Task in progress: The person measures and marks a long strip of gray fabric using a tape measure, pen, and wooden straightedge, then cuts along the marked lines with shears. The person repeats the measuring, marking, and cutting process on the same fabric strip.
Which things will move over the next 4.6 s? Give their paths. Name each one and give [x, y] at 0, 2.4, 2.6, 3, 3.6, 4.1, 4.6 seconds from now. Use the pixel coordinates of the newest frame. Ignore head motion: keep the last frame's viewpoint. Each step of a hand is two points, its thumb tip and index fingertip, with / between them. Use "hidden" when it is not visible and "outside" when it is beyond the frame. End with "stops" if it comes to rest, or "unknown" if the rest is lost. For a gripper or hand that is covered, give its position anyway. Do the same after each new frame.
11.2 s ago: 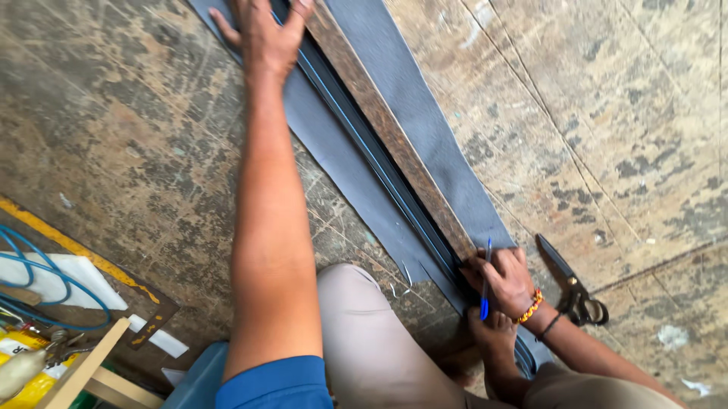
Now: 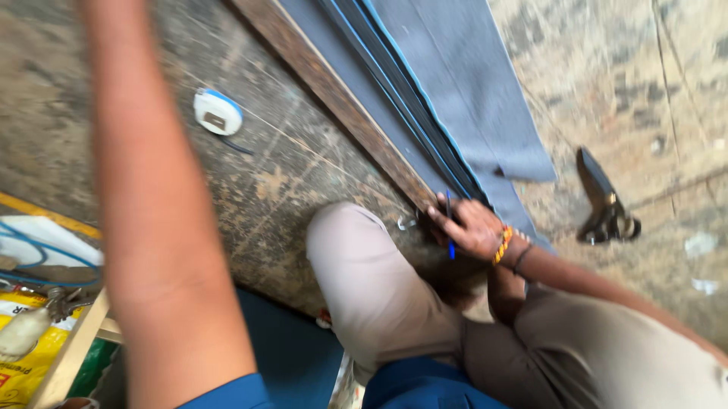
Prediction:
long wooden straightedge: [298, 57] hidden hidden [313, 61] outside outside outside
blue ballpoint pen: [449, 225] [473, 227] [429, 151] [410, 181] [534, 185] outside outside
gray fabric strip with zipper: [415, 85] [415, 85] [415, 85] [415, 85] [415, 85] [415, 85] [424, 112]
right hand: [442, 232]/[430, 209] [464, 212]/[462, 205] [416, 147]/[423, 148] [402, 181]/[401, 155] [521, 158]/[521, 150] outside [588, 210]/[609, 198]

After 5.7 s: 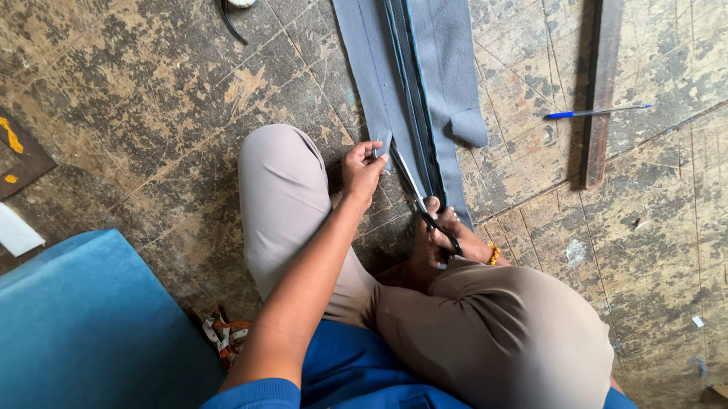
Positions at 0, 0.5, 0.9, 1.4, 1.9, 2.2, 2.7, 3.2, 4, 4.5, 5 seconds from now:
black-handled shears: [420, 202] [406, 175] [405, 168] [403, 169] [397, 152] [393, 136] [389, 117] [382, 94] [373, 55] [366, 27] outside
gray fabric strip with zipper: [407, 74] [411, 75] [412, 75] [409, 71] [409, 65] [407, 56] [408, 49] [406, 42] [401, 24] [399, 20] [397, 9]
left hand: [387, 156]/[383, 141] [388, 157]/[384, 145] [388, 158]/[384, 145] [388, 157]/[383, 144] [388, 158]/[383, 145] [389, 159]/[384, 146] [387, 167]/[385, 151] [388, 171]/[386, 155] [390, 175]/[386, 165] [392, 180]/[387, 171] [393, 185]/[389, 177]
right hand: [433, 235]/[427, 231] [410, 206]/[413, 220] [410, 198]/[409, 208] [403, 200]/[409, 209] [395, 187]/[405, 195] [392, 173]/[406, 183] [386, 158]/[398, 169] [381, 134]/[397, 147] [366, 97]/[390, 116] [356, 71]/[381, 93] [353, 41]/[376, 66]

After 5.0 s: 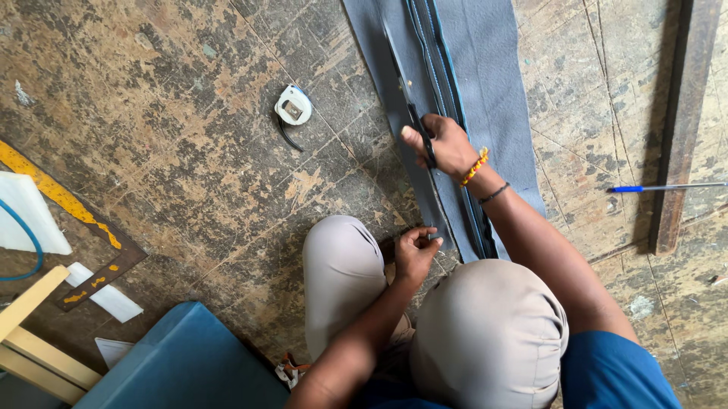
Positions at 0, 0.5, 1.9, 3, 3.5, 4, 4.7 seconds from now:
black-handled shears: [406, 91] [398, 65] [473, 188] [502, 241] [501, 227] [500, 223] [501, 208]
gray fabric strip with zipper: [446, 97] [448, 88] [425, 98] [433, 139] stops
left hand: [442, 240]/[437, 231] [443, 242]/[439, 234] [438, 238]/[433, 227] [559, 216]/[554, 204] [560, 227]/[556, 216] [559, 235]/[553, 222] [560, 243]/[556, 229]
right hand: [402, 132]/[425, 146] [393, 106]/[418, 123] [474, 227]/[486, 224] [508, 299]/[512, 283] [512, 268]/[510, 244] [511, 268]/[508, 247] [508, 254]/[509, 236]

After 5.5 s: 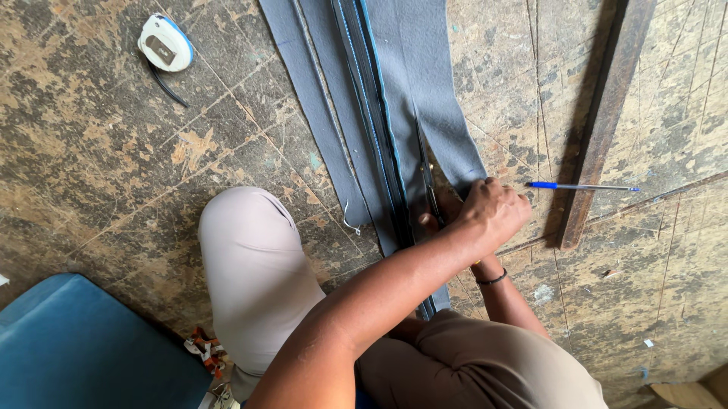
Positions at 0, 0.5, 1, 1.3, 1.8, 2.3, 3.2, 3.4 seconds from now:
black-handled shears: [427, 173] [422, 145] [422, 145] [421, 136] [420, 120] [416, 101] [409, 56] [410, 58]
gray fabric strip with zipper: [375, 108] [376, 99] [374, 92] [374, 90] [373, 87] [370, 79] [369, 62] [369, 62]
left hand: [497, 176]/[504, 185] [515, 214]/[510, 207] [527, 212]/[525, 209] [527, 209]/[524, 208] [531, 211]/[529, 213] [548, 215]/[546, 214] outside outside
right hand: [421, 215]/[431, 203] [414, 198]/[428, 192] [411, 193]/[431, 191] [411, 185]/[432, 189] [411, 172]/[424, 175] [407, 151]/[420, 155] [397, 111]/[422, 126] [397, 115]/[418, 127]

